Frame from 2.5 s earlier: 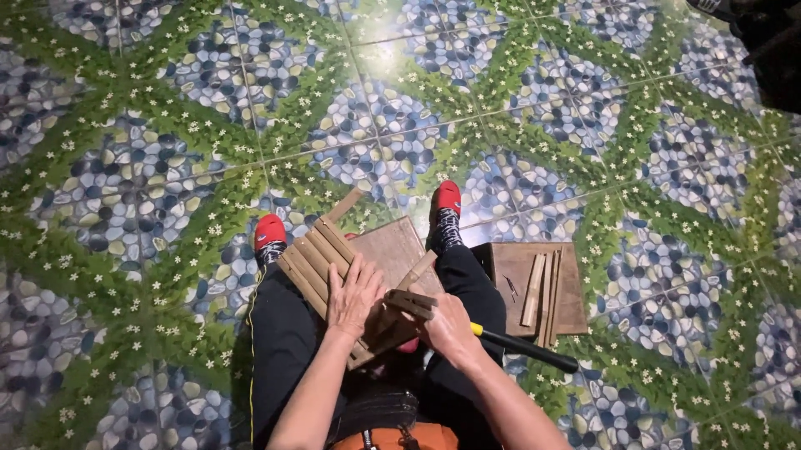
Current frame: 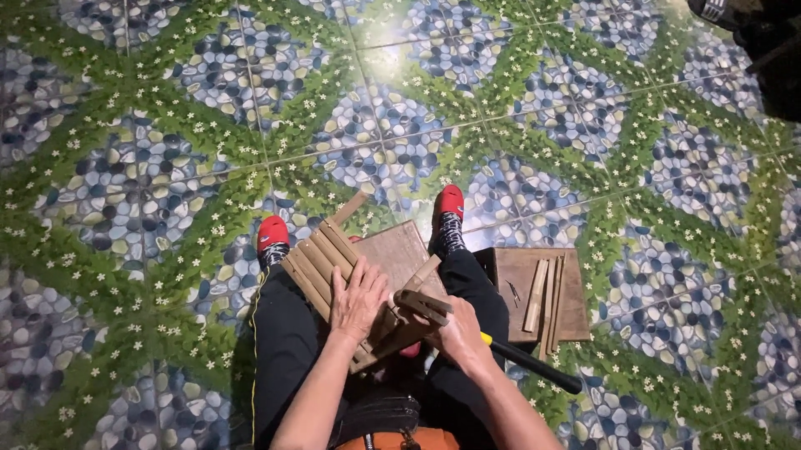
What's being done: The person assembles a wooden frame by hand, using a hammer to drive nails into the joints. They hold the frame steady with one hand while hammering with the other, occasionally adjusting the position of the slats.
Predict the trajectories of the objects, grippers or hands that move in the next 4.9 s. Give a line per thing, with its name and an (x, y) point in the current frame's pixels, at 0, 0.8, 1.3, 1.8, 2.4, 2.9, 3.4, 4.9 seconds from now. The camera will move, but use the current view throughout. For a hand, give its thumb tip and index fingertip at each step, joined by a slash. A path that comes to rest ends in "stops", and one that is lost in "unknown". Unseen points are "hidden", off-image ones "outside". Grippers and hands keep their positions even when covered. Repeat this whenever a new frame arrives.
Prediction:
right hand: (417, 322)/(429, 325) (398, 309)/(412, 302) (394, 309)/(411, 315) (391, 320)/(409, 320) (391, 318)/(405, 318) (389, 313)/(406, 320) (394, 307)/(413, 320) (393, 321)/(407, 317)

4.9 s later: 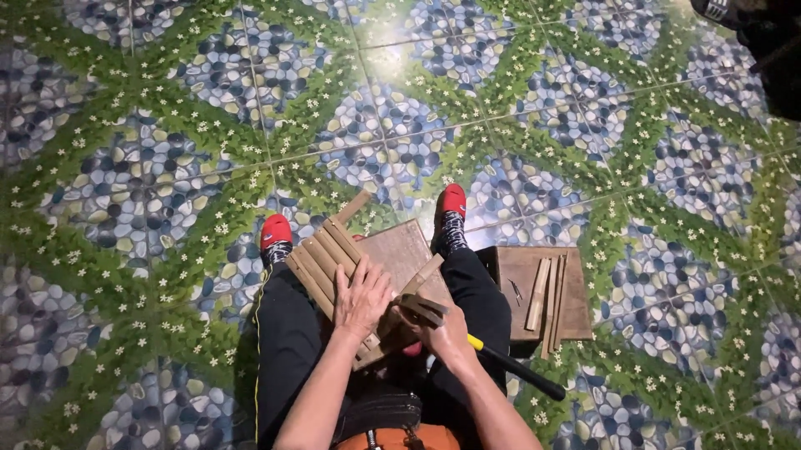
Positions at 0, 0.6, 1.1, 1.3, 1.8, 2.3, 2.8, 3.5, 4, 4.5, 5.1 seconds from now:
right hand: (395, 321)/(409, 317) (389, 315)/(408, 320) (401, 308)/(411, 301) (385, 312)/(407, 313) (393, 301)/(415, 309) (389, 302)/(414, 313) (392, 319)/(408, 314) (402, 312)/(408, 305) (399, 317)/(406, 307) (404, 308)/(410, 297) (393, 307)/(411, 316)

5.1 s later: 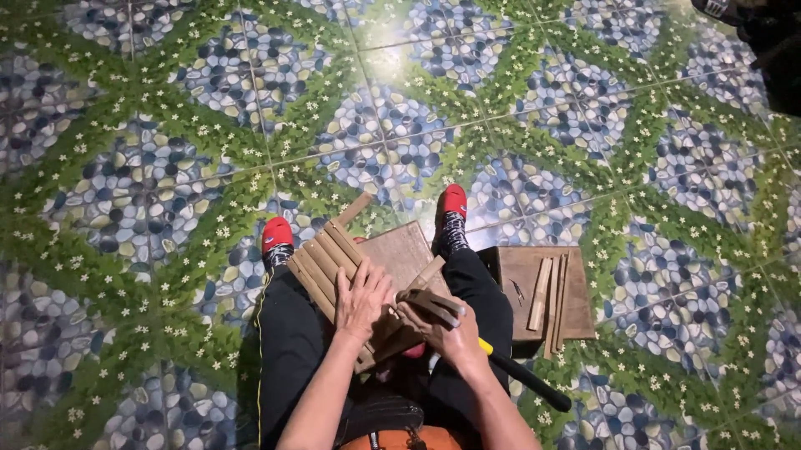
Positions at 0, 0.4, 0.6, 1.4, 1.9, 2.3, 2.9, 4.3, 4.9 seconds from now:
claw hammer with yellow and black handle: (486, 347) (481, 348) (487, 349) (461, 329) (459, 328) (461, 327) (462, 328) (465, 330) (458, 309)
left hand: (393, 290)/(388, 282) (394, 290)/(389, 283) (391, 290)/(388, 278) (376, 303)/(386, 291) (373, 300)/(385, 291) (387, 294)/(401, 280) (398, 299)/(402, 283) (392, 290)/(395, 297) (394, 296)/(397, 304)
right hand: (394, 308)/(412, 317) (395, 310)/(410, 309) (404, 309)/(417, 307) (429, 306)/(438, 325) (432, 304)/(436, 313) (432, 303)/(437, 312) (432, 303)/(437, 311) (425, 304)/(434, 316) (406, 268)/(409, 275)

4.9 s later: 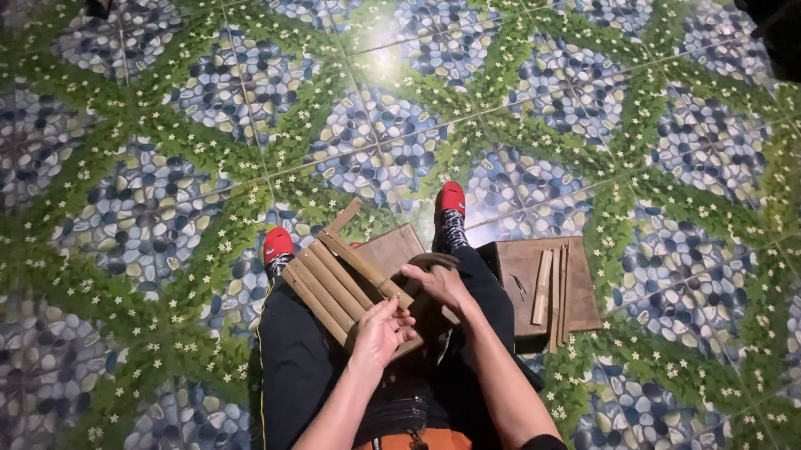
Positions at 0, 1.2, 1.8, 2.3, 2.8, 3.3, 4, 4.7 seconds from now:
left hand: (395, 298)/(398, 305) (391, 310)/(399, 297) (388, 306)/(396, 306) (379, 308)/(390, 290) (382, 302)/(394, 286) (382, 301)/(371, 279) (390, 297)/(388, 303) (389, 298)/(386, 308)
right hand: (402, 269)/(407, 275) (398, 296)/(398, 289) (401, 295)/(405, 294) (403, 303)/(407, 299) (400, 297)/(404, 297) (401, 302)/(405, 300) (399, 293)/(396, 283) (398, 294)/(394, 289)

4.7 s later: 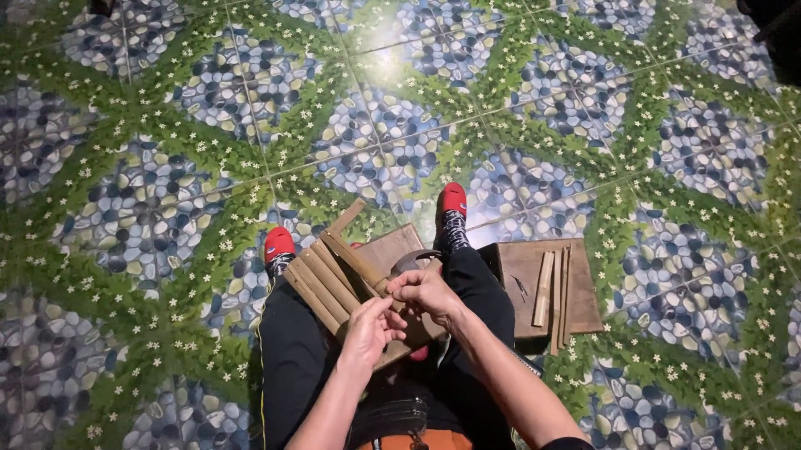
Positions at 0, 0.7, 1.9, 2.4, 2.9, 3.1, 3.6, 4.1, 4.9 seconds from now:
left hand: (389, 298)/(386, 308) (382, 287)/(388, 299) (380, 288)/(384, 302) (378, 303)/(382, 302) (400, 292)/(396, 288) (402, 292)/(393, 292) (379, 299)/(366, 288) (381, 303)/(380, 306) (384, 304)/(391, 307)

